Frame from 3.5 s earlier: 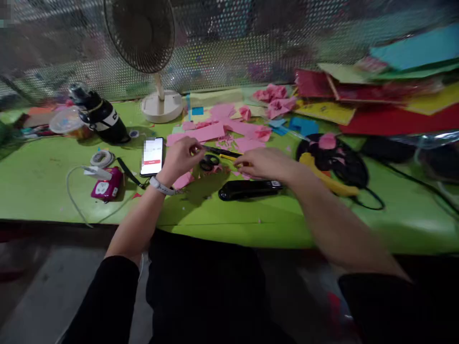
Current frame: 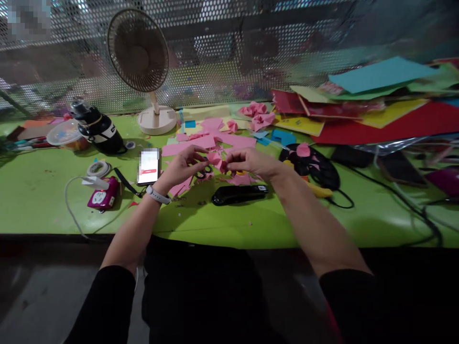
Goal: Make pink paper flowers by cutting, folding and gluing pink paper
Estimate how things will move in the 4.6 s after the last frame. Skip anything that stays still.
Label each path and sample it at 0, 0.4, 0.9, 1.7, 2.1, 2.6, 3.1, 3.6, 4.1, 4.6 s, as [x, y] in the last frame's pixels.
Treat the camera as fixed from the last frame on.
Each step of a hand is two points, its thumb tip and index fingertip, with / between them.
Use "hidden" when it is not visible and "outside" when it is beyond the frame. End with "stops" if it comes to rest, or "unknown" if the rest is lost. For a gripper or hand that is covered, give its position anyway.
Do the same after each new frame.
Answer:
yellow hot glue gun: [314, 188] [314, 188] [314, 188] [314, 188] [314, 188] [314, 188] [297, 179] [297, 173] [277, 137] [235, 161]
black stapler: [240, 195] [240, 195] [240, 195] [240, 195] [240, 194] [233, 205] [231, 197] stops
folded pink paper flower: [217, 160] [217, 169] [197, 155] [180, 129] [181, 129] [183, 131] [190, 134] [195, 140] [202, 145] [204, 150]
left hand: [209, 165]/[208, 154] [214, 173]/[211, 168] [202, 152]/[194, 156] [180, 135]/[175, 137] [180, 135]/[175, 137] [182, 137]/[177, 138] [188, 139]/[182, 141] [195, 146]/[191, 148] [201, 152]/[196, 153] [206, 159]/[201, 159]
right hand: [223, 169]/[223, 169] [223, 173]/[224, 171] [240, 175]/[239, 171] [300, 120]/[301, 119] [245, 198]/[236, 183] [240, 207]/[233, 202] [288, 182]/[280, 171] [301, 181]/[301, 168] [248, 158]/[246, 152] [227, 173]/[232, 172]

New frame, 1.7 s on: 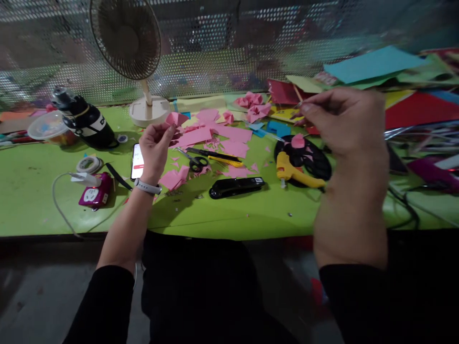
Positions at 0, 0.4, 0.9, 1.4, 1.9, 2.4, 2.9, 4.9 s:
yellow hot glue gun: [294, 173] [294, 173] [294, 173] [294, 169] [293, 164] [280, 125] [236, 154] hidden
black stapler: [237, 186] [236, 186] [230, 198] [228, 190] stops
folded pink paper flower: [174, 120] [176, 121] [178, 122] [185, 126] [191, 132] [198, 137] [200, 143] [202, 142]
left hand: [175, 126]/[169, 129] [175, 127]/[169, 129] [177, 128]/[171, 131] [184, 131]/[177, 133] [191, 139]/[186, 140] [197, 145]/[191, 146] [203, 152]/[197, 152] [205, 152]/[199, 156]
right hand: [297, 109]/[298, 108] [242, 191]/[232, 175] [237, 200]/[230, 195] [283, 174]/[275, 162] [295, 172]/[295, 159] [245, 150]/[243, 144] [224, 166]/[229, 164] unknown

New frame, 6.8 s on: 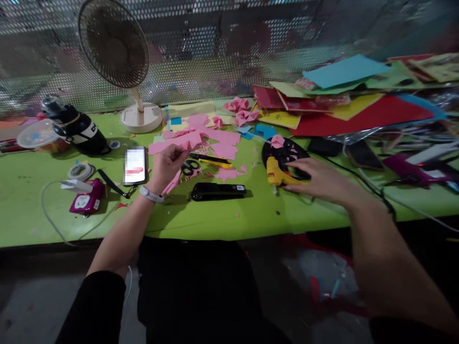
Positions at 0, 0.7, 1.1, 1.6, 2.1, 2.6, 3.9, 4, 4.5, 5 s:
folded pink paper flower: [192, 141] [190, 143] [191, 144] [194, 147] [195, 148] [195, 147] [196, 152] stops
left hand: [188, 154]/[184, 155] [187, 155]/[184, 156] [189, 155]/[186, 157] [195, 160]/[190, 157] [197, 161]/[190, 157] [199, 162]/[189, 155] [199, 164]/[200, 160] stops
right hand: [283, 184]/[283, 168] [212, 172]/[205, 176] [211, 172]/[209, 175] [199, 154]/[201, 152] [200, 155]/[200, 154] [203, 156]/[202, 154] [203, 153]/[206, 152] stops

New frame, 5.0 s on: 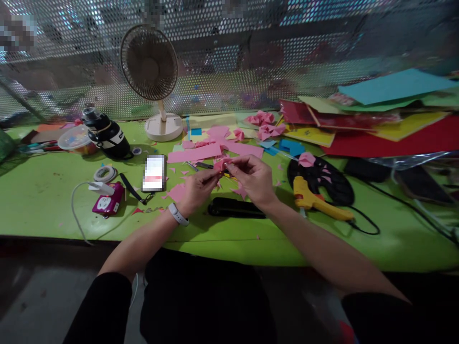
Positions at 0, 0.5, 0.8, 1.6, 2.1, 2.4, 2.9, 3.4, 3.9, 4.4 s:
folded pink paper flower: [220, 165] [220, 164] [224, 165] [223, 161] [223, 162] [221, 161] [227, 150] [243, 132] hidden hidden
long pink paper strip: [194, 153] [194, 153] [194, 153] [194, 153] [194, 153] [194, 153] [194, 153] [194, 153] [198, 154] [203, 187]
left hand: [220, 178]/[224, 172] [220, 176]/[222, 172] [220, 179]/[225, 173] [212, 175]/[219, 167] [213, 175]/[218, 167] [212, 167]/[205, 157] [204, 161]/[197, 144] [193, 155]/[189, 143] [180, 144]/[175, 134] [205, 158]/[205, 158]
right hand: [226, 166]/[231, 164] [230, 169]/[236, 159] [231, 169]/[231, 159] [236, 163]/[233, 154] [227, 165]/[234, 161] [227, 166]/[233, 159] [235, 159]/[234, 148] [243, 130]/[241, 130] [219, 148]/[221, 138] [218, 185]/[215, 174]

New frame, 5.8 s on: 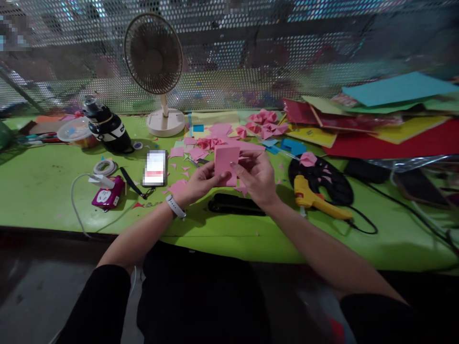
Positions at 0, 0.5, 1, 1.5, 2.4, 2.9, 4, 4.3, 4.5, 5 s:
long pink paper strip: [227, 162] [252, 164] [256, 165] [254, 165] [238, 157] [230, 156] [242, 160] [250, 167] [246, 164] [234, 158]
left hand: [231, 176]/[232, 166] [233, 177]/[234, 177] [234, 178]/[232, 179] [235, 179]/[230, 182] [229, 175]/[228, 171] [227, 175]/[226, 168] [220, 176]/[219, 166] [214, 158]/[218, 165] [222, 172]/[219, 157] [218, 167]/[211, 164]
right hand: [231, 166]/[240, 157] [236, 157]/[237, 164] [235, 157]/[239, 164] [236, 156]/[242, 166] [243, 154]/[242, 165] [228, 166]/[243, 179] [229, 175]/[237, 182] [236, 173]/[240, 181] [229, 180]/[236, 187] [236, 172]/[235, 175]

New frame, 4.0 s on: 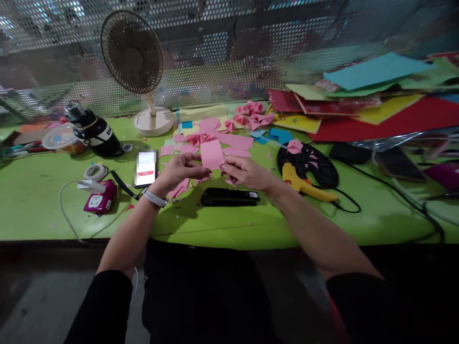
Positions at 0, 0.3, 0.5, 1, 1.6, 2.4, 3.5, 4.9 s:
black-handled scissors: hidden hidden hidden [198, 176] [195, 170] [215, 161] [215, 165] [217, 158]
long pink paper strip: [212, 155] [218, 160] [213, 156] [204, 150] [170, 147] [168, 147] [175, 146] [182, 142]
left hand: [208, 172]/[207, 161] [201, 154]/[206, 161] [210, 167]/[207, 153] [205, 163]/[199, 160] [179, 143]/[180, 144] [168, 144]/[173, 142] [175, 144]/[180, 142] [186, 149]/[188, 147]
right hand: [217, 170]/[226, 175] [223, 168]/[228, 175] [218, 175]/[225, 181] [223, 166]/[222, 169] [201, 177]/[207, 173] [220, 168]/[220, 168] [222, 163]/[216, 172] [220, 154]/[217, 164]

